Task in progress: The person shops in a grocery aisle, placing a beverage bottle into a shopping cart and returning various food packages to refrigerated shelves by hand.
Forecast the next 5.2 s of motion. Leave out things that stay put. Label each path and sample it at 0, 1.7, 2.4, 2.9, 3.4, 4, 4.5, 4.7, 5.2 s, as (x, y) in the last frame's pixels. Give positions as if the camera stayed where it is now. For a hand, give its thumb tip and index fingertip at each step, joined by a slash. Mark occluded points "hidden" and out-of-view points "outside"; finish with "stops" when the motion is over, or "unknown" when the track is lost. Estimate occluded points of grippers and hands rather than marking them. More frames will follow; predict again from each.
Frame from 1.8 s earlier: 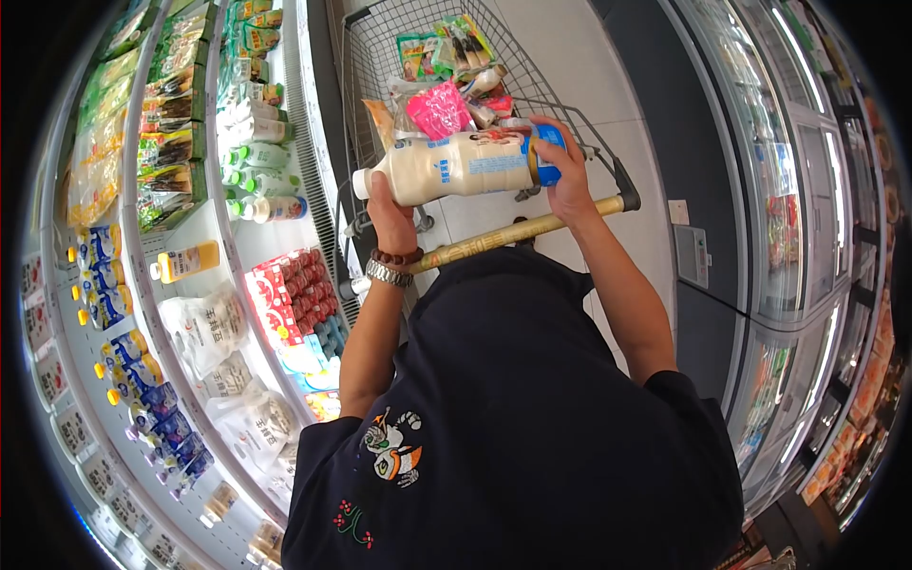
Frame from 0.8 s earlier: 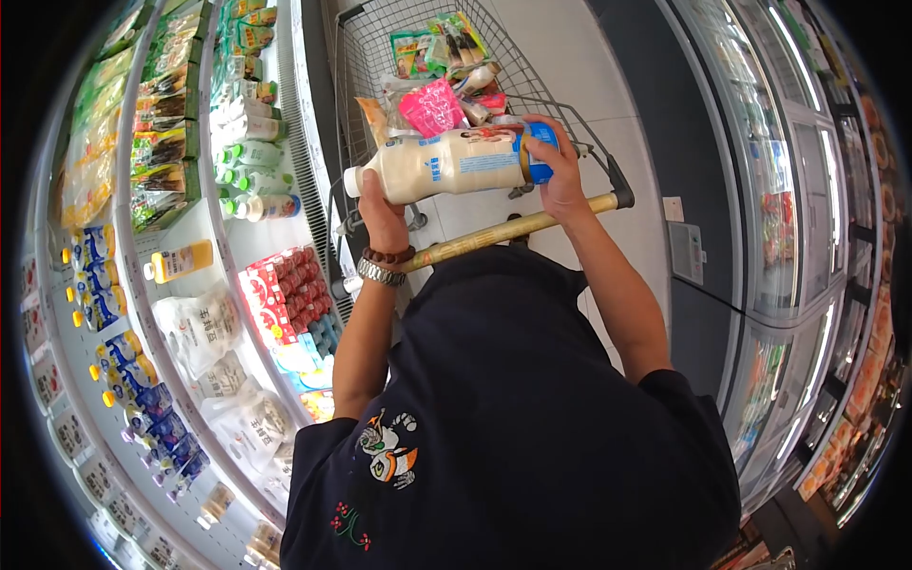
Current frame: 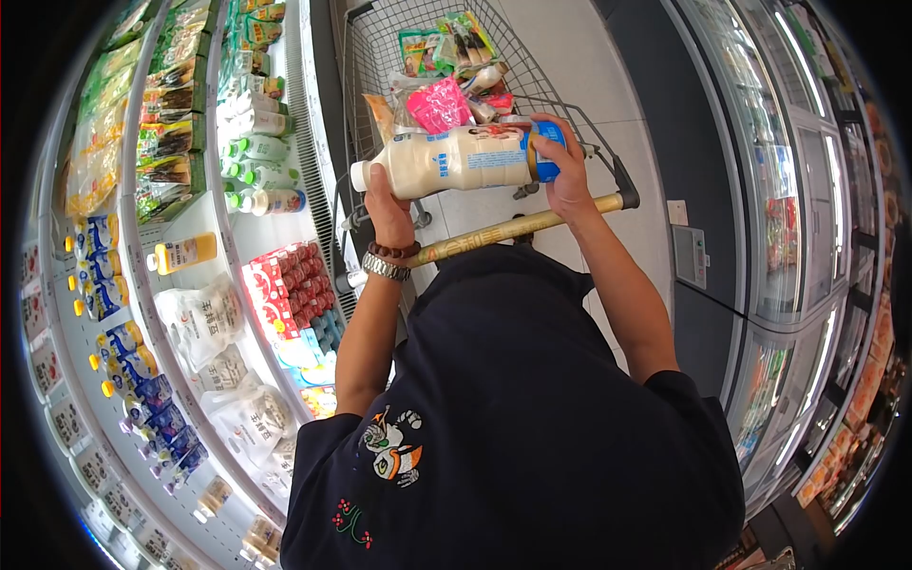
white drink bottle with blue label: (459, 158) (458, 158) (440, 153) (447, 141) (453, 150) (449, 149) (448, 148) (450, 147) (436, 144)
left hand: (368, 167)/(395, 148) (369, 167)/(394, 147) (355, 170)/(383, 155) (351, 148)/(386, 126) (363, 150)/(396, 134) (360, 149)/(395, 134) (358, 151)/(394, 135) (358, 150)/(395, 134) (339, 132)/(374, 115)
right hand: (538, 141)/(534, 115) (536, 141)/(535, 118) (521, 126)/(517, 99) (523, 114)/(521, 97) (530, 125)/(522, 111) (524, 124)/(518, 109) (528, 121)/(517, 107) (543, 115)/(516, 108) (537, 119)/(499, 127)

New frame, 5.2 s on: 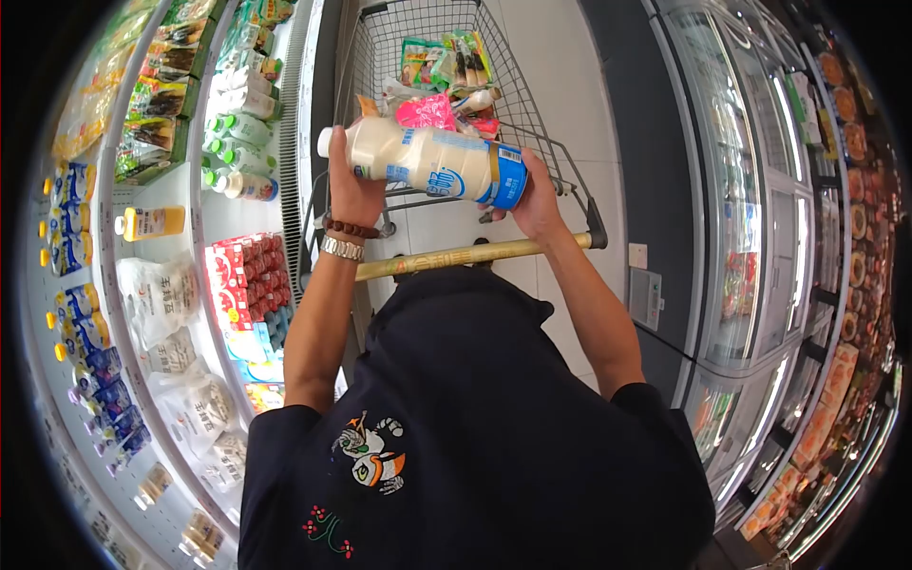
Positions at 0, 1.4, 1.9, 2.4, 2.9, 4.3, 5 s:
white drink bottle with blue label: (426, 160) (405, 188) (404, 211) (428, 222) (352, 128) (417, 83) (417, 83)
wire shopping cart: (445, 121) (445, 121) (445, 121) (445, 121) (445, 121) (444, 107) (454, 89)
left hand: (336, 129)/(372, 119) (348, 123)/(397, 108) (332, 159)/(411, 133) (430, 236)/(403, 163) (402, 161)/(342, 78) (365, 172)/(355, 182) (381, 146)/(369, 160)
right hand: (527, 152)/(488, 153) (469, 213)/(398, 227) (484, 236)/(386, 259) (434, 306)/(472, 206) (337, 108)/(356, 62) (461, 106)/(449, 102) (520, 47)/(516, 34)

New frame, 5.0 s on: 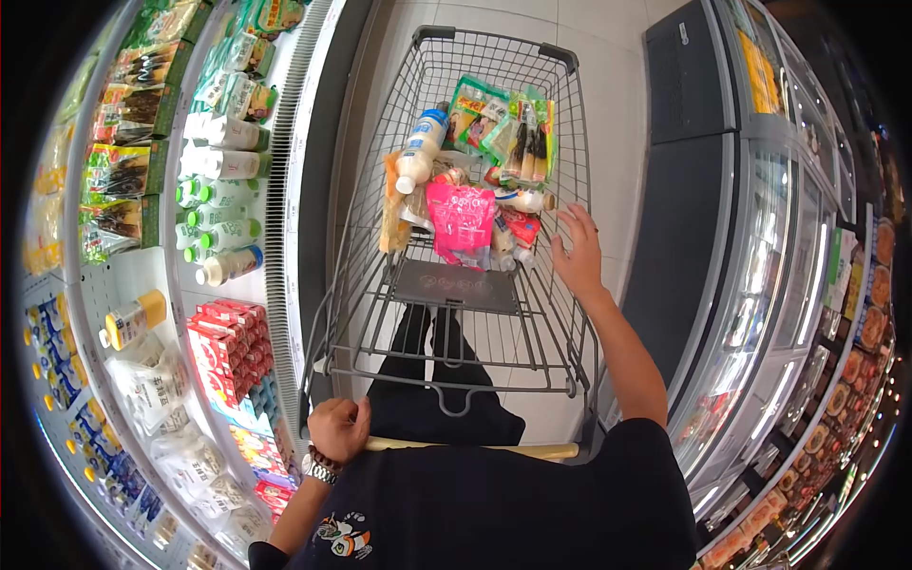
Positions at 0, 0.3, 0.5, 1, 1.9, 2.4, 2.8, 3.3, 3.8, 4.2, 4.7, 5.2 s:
wire shopping cart: (465, 239) (474, 208) (479, 191) (498, 131) stops
white and green pickled cabbage pack: (493, 133) (493, 133) (493, 133) (498, 85) (495, 135) (467, 131) (518, 150) (499, 119) (482, 170) (480, 184) (502, 153) (456, 129)
green cabbage pack with yellow label: (472, 111) (472, 111) (472, 111) (472, 111) (472, 111) (472, 111) (472, 111) (472, 111) (472, 111) (493, 64) (500, 54) (495, 54)
left hand: (363, 401)/(352, 420) (376, 373)/(364, 380) (388, 356)/(380, 357) (476, 224)/(471, 189) (493, 69)/(455, 23) (441, 36)/(459, 45) (446, 60)/(461, 73) (421, 38)/(457, 49) (475, 89)/(466, 78) (470, 90)/(462, 78) (465, 83)/(455, 68) (436, 53)/(430, 50)
right hand: (559, 236)/(561, 215) (561, 195)/(566, 175) (540, 144)/(544, 130) (499, 83)/(498, 69) (488, 32)/(493, 32) (481, 54)/(477, 54) (513, 63)/(502, 59) (535, 41)/(528, 36) (491, 62)/(493, 66) (482, 79)/(488, 60) (482, 69)/(472, 51) (490, 36)/(496, 26)

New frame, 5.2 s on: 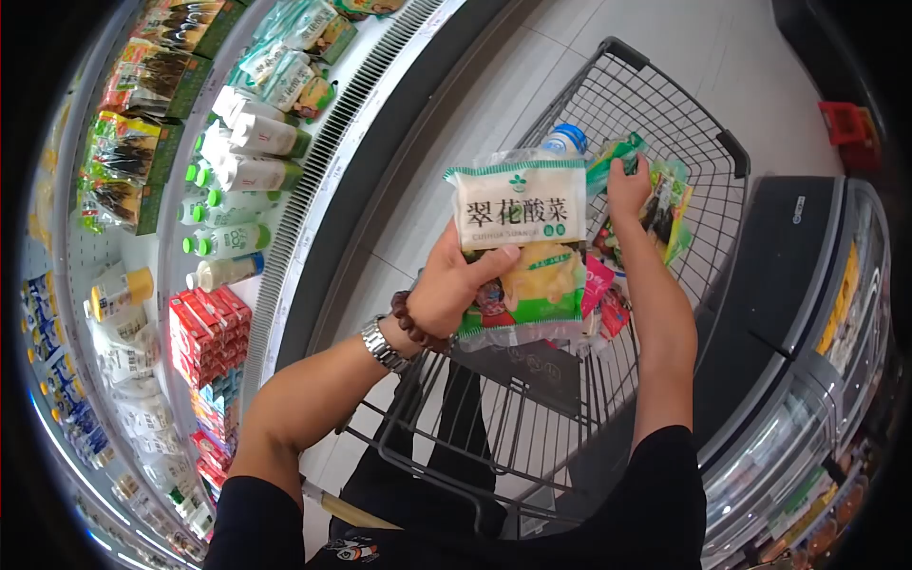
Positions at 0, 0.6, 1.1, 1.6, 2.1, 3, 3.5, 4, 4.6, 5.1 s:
white and green pickled cabbage pack: (520, 245) (412, 343) (254, 396) (372, 233) (490, 141) (302, 80) (317, 108) (311, 136) (302, 107) (301, 86)
green cabbage pack with yellow label: (614, 161) hidden outside (356, 469) (715, 226) (678, 118) outside (326, 43) (337, 37) (350, 41)
left hand: (514, 250)/(514, 216) (466, 412)/(513, 295) (262, 468)/(315, 390) (347, 266)/(410, 248) (439, 106)/(461, 108) (288, 77)/(293, 74) (315, 118)/(317, 121) (312, 144)/(312, 144) (304, 111)/(305, 112) (305, 91)/(297, 89)
right hand: (621, 163)/(635, 151) (486, 479)/(449, 472) (386, 559)/(483, 488) (467, 395)/(502, 335) (683, 278)/(699, 210) (741, 203)/(686, 165) outside (339, 33)/(334, 23) (345, 17)/(350, 19) (355, 20)/(367, 18)

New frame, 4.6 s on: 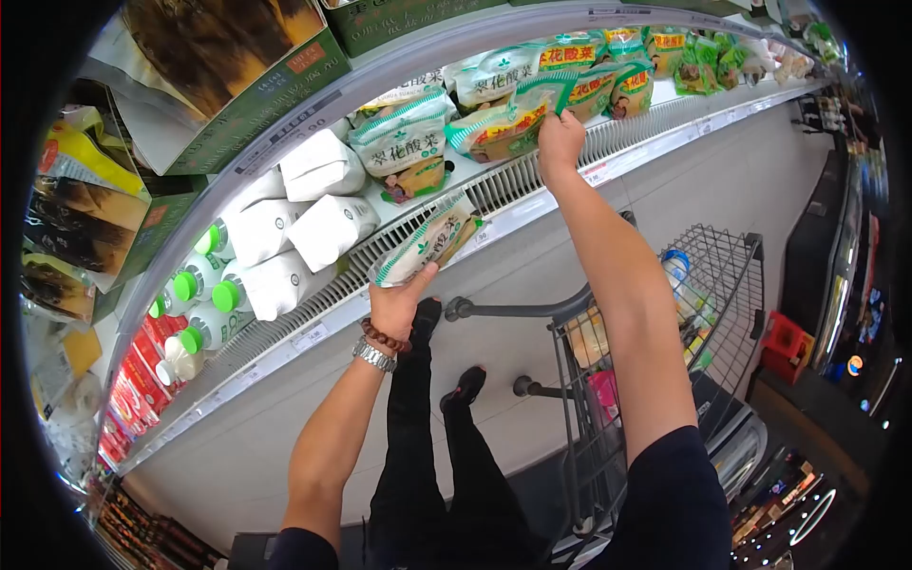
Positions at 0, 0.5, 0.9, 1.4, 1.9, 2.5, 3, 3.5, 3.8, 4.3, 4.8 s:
white and green pickled cabbage pack: (426, 241) (439, 196) (439, 178) (446, 193) (443, 189) (440, 174) (427, 181) (424, 155) (424, 154) (407, 159) (439, 154)
green cabbage pack with yellow label: (510, 124) (506, 123) (502, 128) (495, 136) stops
white and green pickled cabbage pack: (399, 94) (399, 94) (390, 102) (378, 114) (365, 128) (494, 248) (430, 155) (456, 179) (474, 203) (475, 191) (568, 214)
left hand: (434, 266)/(423, 247) (442, 215)/(426, 189) (434, 193)/(426, 170) (433, 204)/(425, 184) (428, 202)/(421, 185) (433, 201)/(408, 180) (428, 194)/(406, 181) (413, 176)/(383, 169) (415, 173)/(381, 173) (428, 202)/(399, 187) (431, 155)/(408, 98)
right hand: (545, 111)/(542, 112) (540, 112)/(548, 114) (443, 115)/(431, 93) (409, 84)/(416, 74) (424, 107)/(402, 97) (489, 194)/(476, 167) (391, 121)/(387, 102) (427, 149)/(456, 135) (441, 185)/(471, 176) (440, 157)/(475, 165) (506, 209)/(565, 182)

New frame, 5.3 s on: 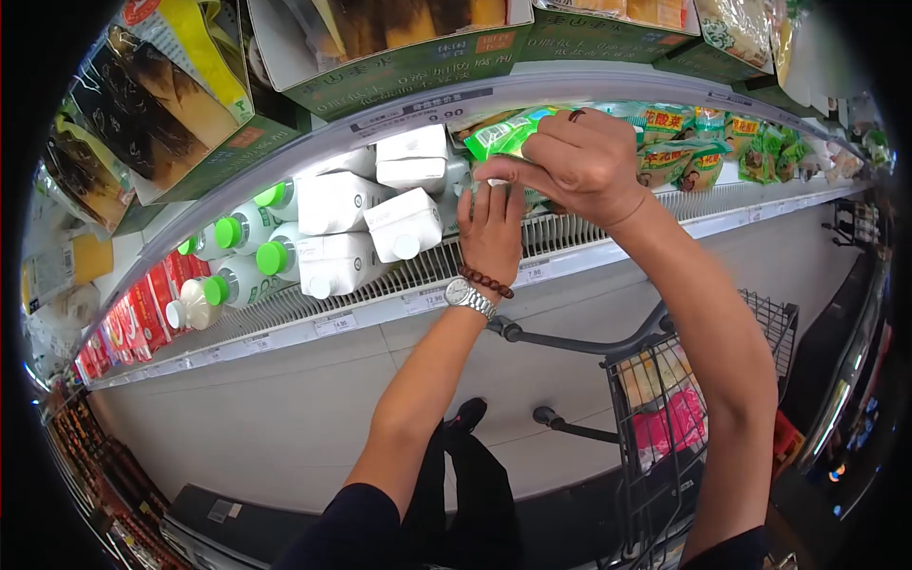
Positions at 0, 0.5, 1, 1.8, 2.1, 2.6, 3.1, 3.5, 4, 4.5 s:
wire shopping cart: (677, 406) (677, 406) (677, 406) (677, 406) (681, 430) (685, 436) (691, 430) (693, 437) (679, 458) (669, 430)
white and green pickled cabbage pack: (524, 202) (533, 190) (531, 187) (499, 188) stops
white and green pickled cabbage pack: (516, 135) (487, 129) (490, 126) (499, 112) stops
left hand: (513, 211)/(516, 186) (510, 200)/(516, 155) (512, 175)/(528, 143) unknown
right hand: (492, 171)/(552, 166) (494, 101)/(498, 95) (511, 89)/(520, 89) (722, 533)/(730, 526) outside outside outside outside outside (741, 442)/(737, 438)

